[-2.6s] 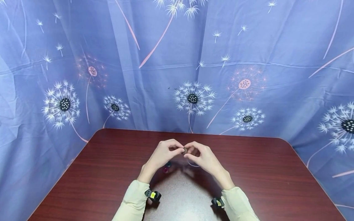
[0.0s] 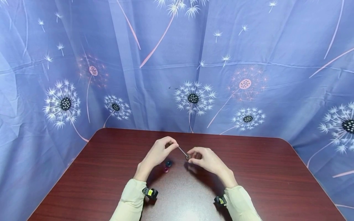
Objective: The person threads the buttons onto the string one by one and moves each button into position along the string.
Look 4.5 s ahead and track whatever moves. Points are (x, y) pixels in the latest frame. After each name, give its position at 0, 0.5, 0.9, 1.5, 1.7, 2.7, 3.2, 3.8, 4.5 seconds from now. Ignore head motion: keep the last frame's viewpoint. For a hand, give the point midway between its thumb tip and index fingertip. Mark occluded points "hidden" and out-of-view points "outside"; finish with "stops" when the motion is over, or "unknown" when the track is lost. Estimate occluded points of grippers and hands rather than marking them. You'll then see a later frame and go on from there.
thin lilac string: (183, 152) (185, 155) (186, 156) (187, 155) (188, 155) (188, 161) stops
brown button: (188, 158) (190, 161) (193, 164) (196, 165) (197, 165) stops
left hand: (180, 145) (180, 146) (180, 145) (179, 145) (178, 144) (182, 149) (183, 149) (185, 151) (187, 153)
right hand: (190, 158) (192, 162) (195, 164) (199, 165) (200, 166) (199, 158) (195, 152) (191, 152) (186, 155)

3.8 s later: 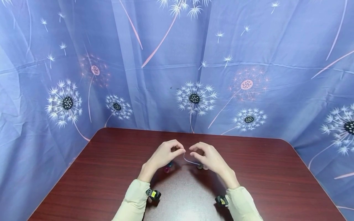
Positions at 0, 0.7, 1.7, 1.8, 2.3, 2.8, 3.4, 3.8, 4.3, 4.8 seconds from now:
left hand: (186, 151) (189, 153) (188, 153) (188, 153) (187, 153) (184, 151) (174, 149) (172, 149) (167, 148) (163, 149)

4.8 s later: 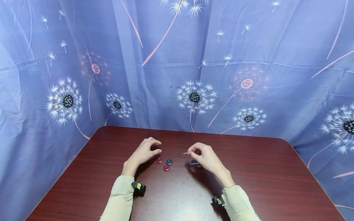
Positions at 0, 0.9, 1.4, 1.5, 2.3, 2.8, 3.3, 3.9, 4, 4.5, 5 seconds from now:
red button: hidden (157, 149) (158, 148) (159, 147) (173, 145) (178, 146) (179, 147) (181, 148) stops
left hand: (163, 147) (161, 151) (161, 150) (162, 148) (176, 147) (181, 148) (181, 148) (183, 149) stops

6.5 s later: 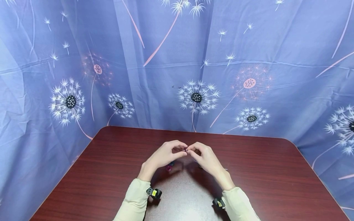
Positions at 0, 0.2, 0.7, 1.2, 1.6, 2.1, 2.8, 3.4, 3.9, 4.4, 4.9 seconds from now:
thin lilac string: (188, 150) (188, 150) (189, 154) (191, 159) (193, 162) (191, 163) (185, 151) (185, 154) (186, 155) (188, 157) (188, 157)
red button: (186, 149) (186, 149) (186, 149) (186, 150) (186, 150) (186, 151) (187, 153) (188, 158) (191, 160) (194, 162) (196, 164)
right hand: (189, 151) (188, 151) (188, 153) (188, 152) (188, 151) (187, 153) (188, 155) (190, 158) (193, 161) (196, 163) (198, 164)

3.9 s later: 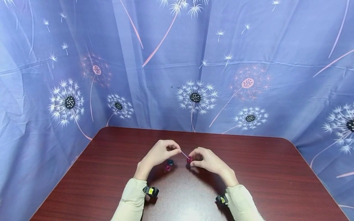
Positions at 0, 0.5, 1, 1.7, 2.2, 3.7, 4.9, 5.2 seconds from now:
thin lilac string: (185, 155) (187, 156) (188, 157) (189, 158) (189, 159) (193, 162) stops
red button: (190, 160) (193, 162) (195, 164) stops
left hand: (183, 151) (183, 151) (183, 152) (184, 153) (184, 153) (185, 155) (179, 157) (178, 158)

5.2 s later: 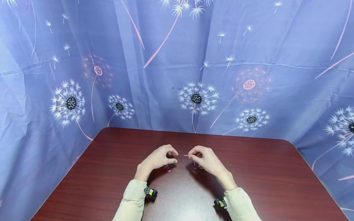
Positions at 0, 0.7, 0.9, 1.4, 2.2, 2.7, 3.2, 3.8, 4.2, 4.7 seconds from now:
dark teal button: (171, 165) (171, 163) (171, 163) (171, 161) (171, 162) (172, 159) (174, 157) (176, 155) (178, 154) (180, 154)

